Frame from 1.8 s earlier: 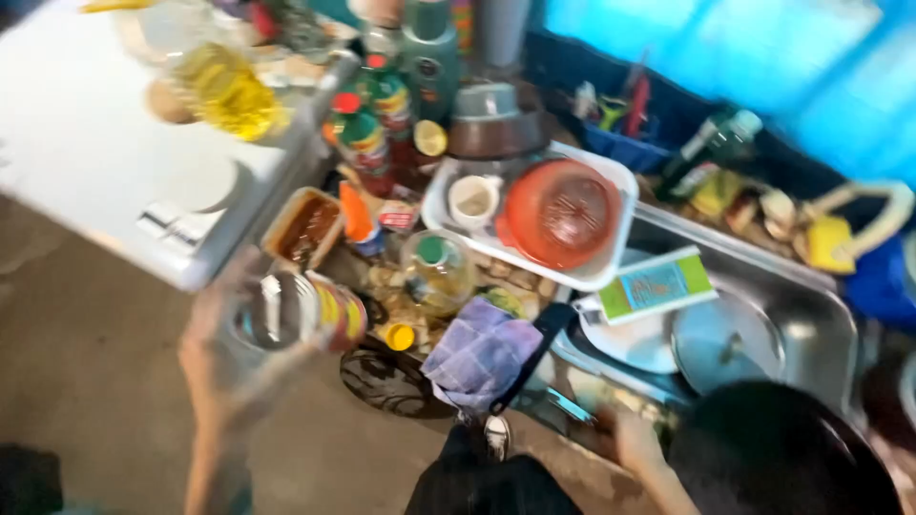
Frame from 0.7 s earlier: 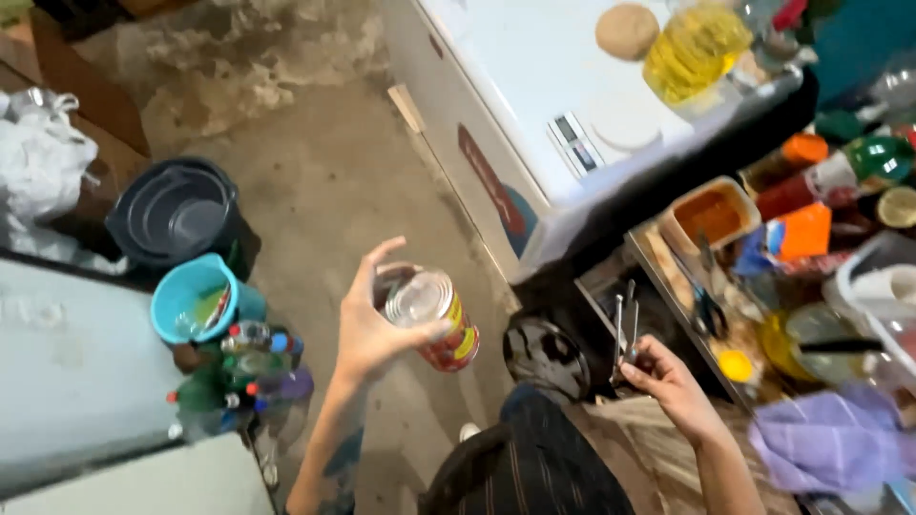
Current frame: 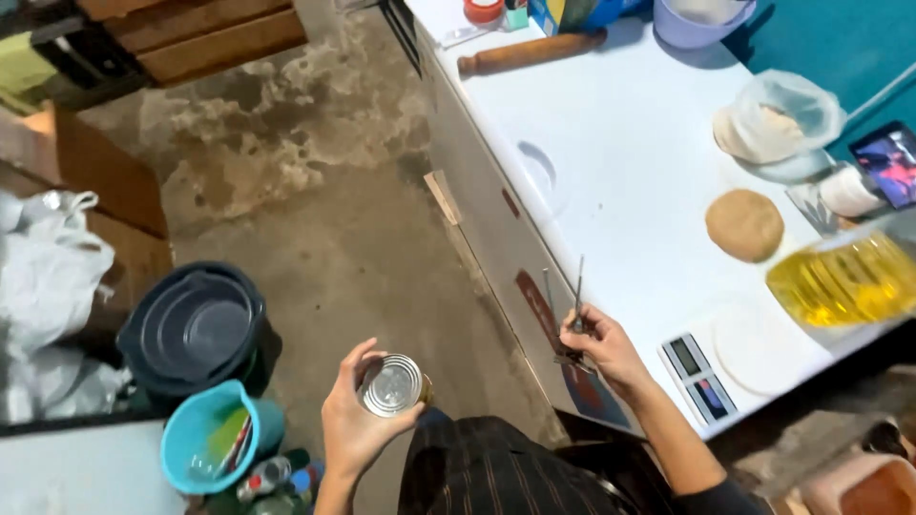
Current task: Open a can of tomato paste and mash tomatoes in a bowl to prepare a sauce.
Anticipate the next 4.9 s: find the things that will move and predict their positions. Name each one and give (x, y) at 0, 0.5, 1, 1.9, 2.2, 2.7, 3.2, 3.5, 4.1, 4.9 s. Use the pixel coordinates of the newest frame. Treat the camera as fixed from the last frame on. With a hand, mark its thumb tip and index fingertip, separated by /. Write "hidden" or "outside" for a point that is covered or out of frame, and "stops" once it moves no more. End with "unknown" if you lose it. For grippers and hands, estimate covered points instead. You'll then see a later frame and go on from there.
red-labelled tomato can: (395, 386) (400, 155) (489, 88) (484, 72) stops
metal can opener: (570, 322) (536, 233) (518, 191) (466, 104) (454, 135) (476, 141) (478, 144) (482, 130) (479, 126) (472, 135)
left hand: (421, 403)/(372, 339) (396, 170)/(406, 109) (478, 100)/(504, 57) (454, 80)/(448, 95) (452, 115)/(440, 134) (470, 135)/(474, 151) (469, 151)/(479, 161) (476, 123)/(470, 145) (469, 122)/(457, 145) (465, 115)/(456, 124)
right hand: (562, 337)/(565, 325) (535, 232)/(537, 237) (522, 180)/(545, 196) (488, 121)/(455, 120) (465, 132)/(453, 135) (488, 125)/(475, 132) (496, 121)/(483, 139) (494, 114)/(478, 133) (499, 115)/(497, 130) (461, 154)/(472, 152)

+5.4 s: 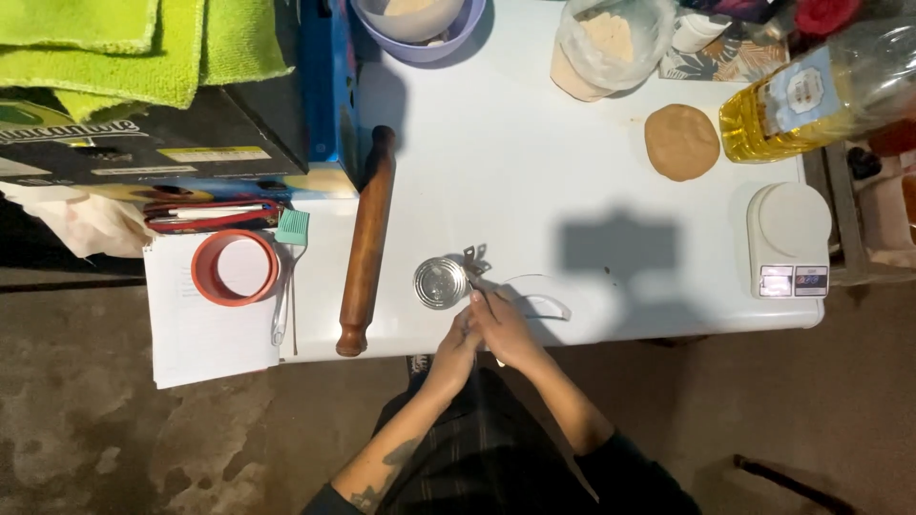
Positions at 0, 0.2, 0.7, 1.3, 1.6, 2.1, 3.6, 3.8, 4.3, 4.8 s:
red-labelled tomato can: (441, 282) (441, 282) (441, 282) (441, 282) (441, 282) (441, 282) (482, 270) (499, 282) (618, 319) (828, 364)
metal can opener: (474, 293) (475, 289) (473, 287) (463, 301) (454, 288) (446, 283) (504, 304) (518, 316) (613, 359) (811, 394)
left hand: (478, 324)/(474, 308) (482, 320)/(486, 304) (473, 310)/(490, 321) (467, 310)/(475, 310) (450, 294)/(463, 307) (440, 296)/(452, 305) (497, 316)/(497, 314) (507, 328)/(510, 314) (601, 363)/(591, 359) (806, 400)/(773, 408)
right hand: (476, 294)/(474, 312) (479, 288)/(475, 295) (471, 283)/(475, 291) (474, 275)/(482, 269) (460, 255)/(463, 258) (451, 240)/(457, 270) (531, 292)/(504, 290) (505, 332)/(497, 315) (606, 384)/(601, 369) (847, 462)/(829, 449)

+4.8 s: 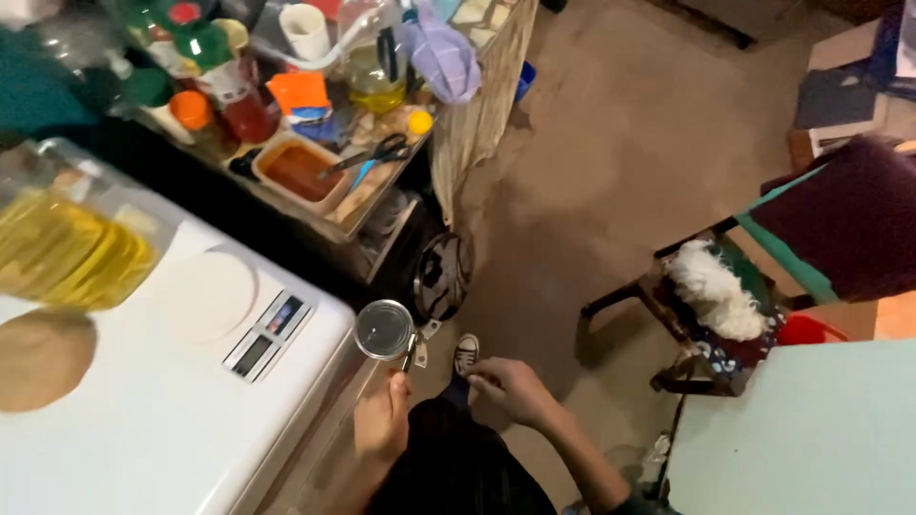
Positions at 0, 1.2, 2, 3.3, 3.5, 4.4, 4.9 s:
red-labelled tomato can: (384, 330) outside outside outside stops
metal can opener: (411, 355) (546, 8) outside outside outside outside outside
left hand: (398, 376)/(408, 391) (549, 10)/(544, 33) outside outside outside/(550, 10) outside outside
right hand: (474, 376)/(467, 373) (553, 17)/(539, 17) (540, 11)/(533, 17) outside outside outside/(541, 1) outside

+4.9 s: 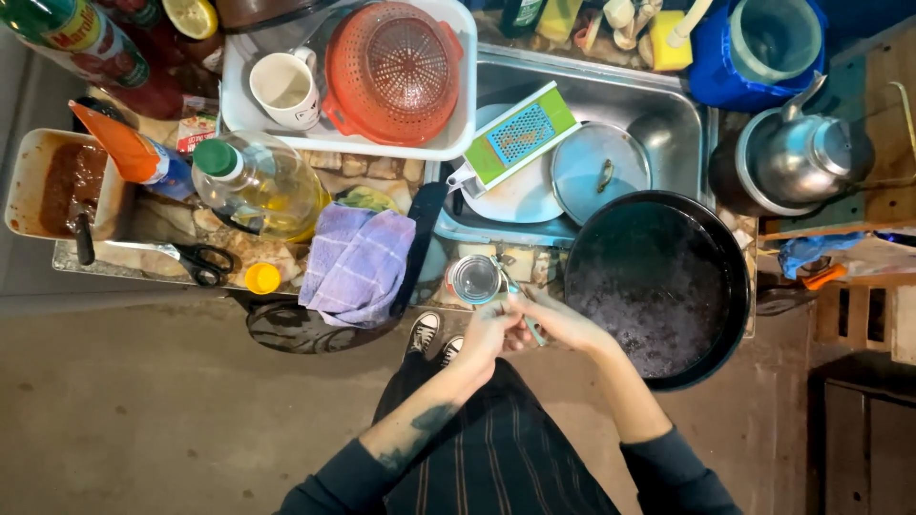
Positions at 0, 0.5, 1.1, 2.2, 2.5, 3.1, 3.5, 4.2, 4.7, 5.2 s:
metal can opener: (521, 303) (510, 289) (508, 294) (501, 298) (496, 294) (493, 284) (494, 280) (487, 285) (475, 286) (492, 282)
left hand: (517, 308)/(520, 320) (505, 290)/(515, 296) (512, 305)/(519, 308) (501, 315)/(505, 313) (485, 307)/(499, 316) (481, 298)/(481, 318) (487, 291)/(488, 314) (470, 296)/(469, 325) stops
right hand: (515, 294)/(513, 309) (517, 289)/(533, 322) (516, 311)/(519, 315) (524, 291)/(548, 253) (503, 289)/(514, 256) (518, 276)/(531, 260) (508, 258)/(510, 264) (500, 283)/(516, 249) (498, 243)/(498, 273) (500, 288)/(534, 250)

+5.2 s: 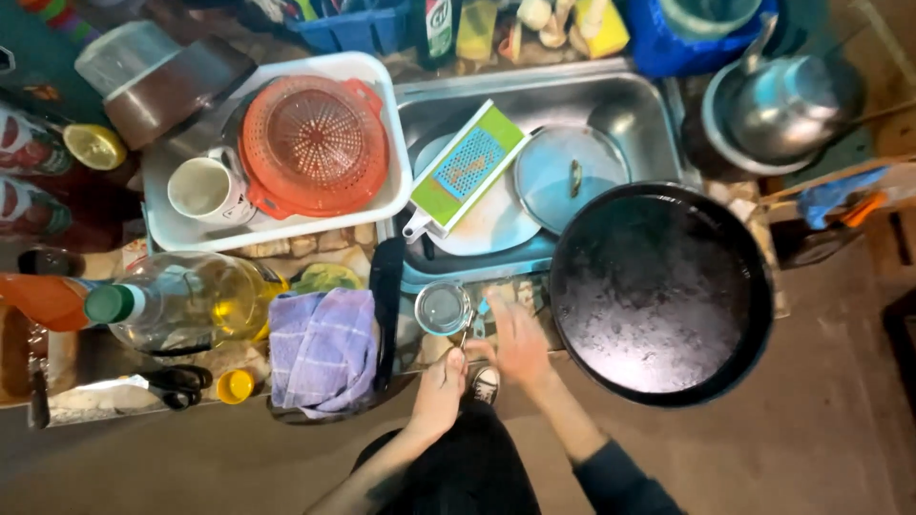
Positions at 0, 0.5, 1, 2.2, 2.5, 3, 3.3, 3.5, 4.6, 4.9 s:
metal can opener: (468, 332) (457, 339) (463, 332) (466, 348) (456, 351) (464, 354) stops
left hand: (454, 351)/(462, 376) (449, 348)/(459, 374) (447, 352)/(455, 378) (450, 363)/(457, 389) (448, 362)/(458, 390) (450, 368)/(457, 392) (446, 368)/(452, 396) (446, 362)/(461, 395) stops
right hand: (470, 344)/(495, 293) (460, 309)/(473, 314) (467, 335)/(489, 302) (467, 349)/(496, 303) (451, 332)/(474, 325) (488, 319)/(483, 337) (471, 351)/(486, 300) (473, 324)/(480, 302) (465, 347)/(483, 309) (485, 300)/(483, 327)

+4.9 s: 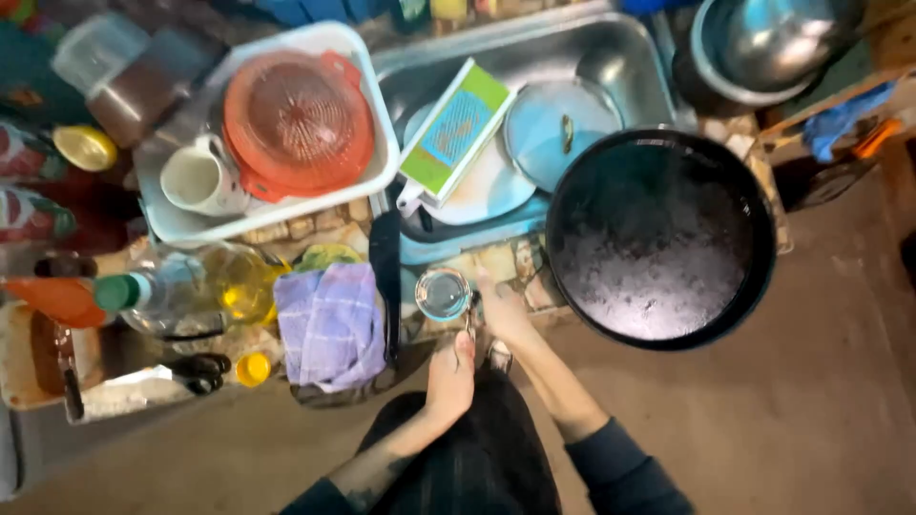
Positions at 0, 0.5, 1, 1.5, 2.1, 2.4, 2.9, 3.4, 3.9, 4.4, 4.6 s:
metal can opener: (468, 318) (465, 320) (450, 312) (467, 312) (442, 308) (448, 309) (456, 302) stops
left hand: (462, 333)/(467, 359) (453, 333)/(459, 363) (442, 327)/(462, 352) (456, 329)/(462, 351) (437, 319)/(450, 351) (444, 322)/(453, 353) (448, 317)/(458, 350) (451, 311)/(460, 335) (452, 314)/(462, 341) stops
right hand: (485, 268)/(487, 296) (468, 321)/(495, 272) (456, 288)/(465, 278) (485, 272)/(484, 310) (433, 282)/(448, 278) (460, 262)/(453, 299) (456, 298)/(471, 252) (465, 251)/(462, 288) (477, 261)/(475, 287) (462, 298)/(487, 261) (456, 291)/(473, 266)

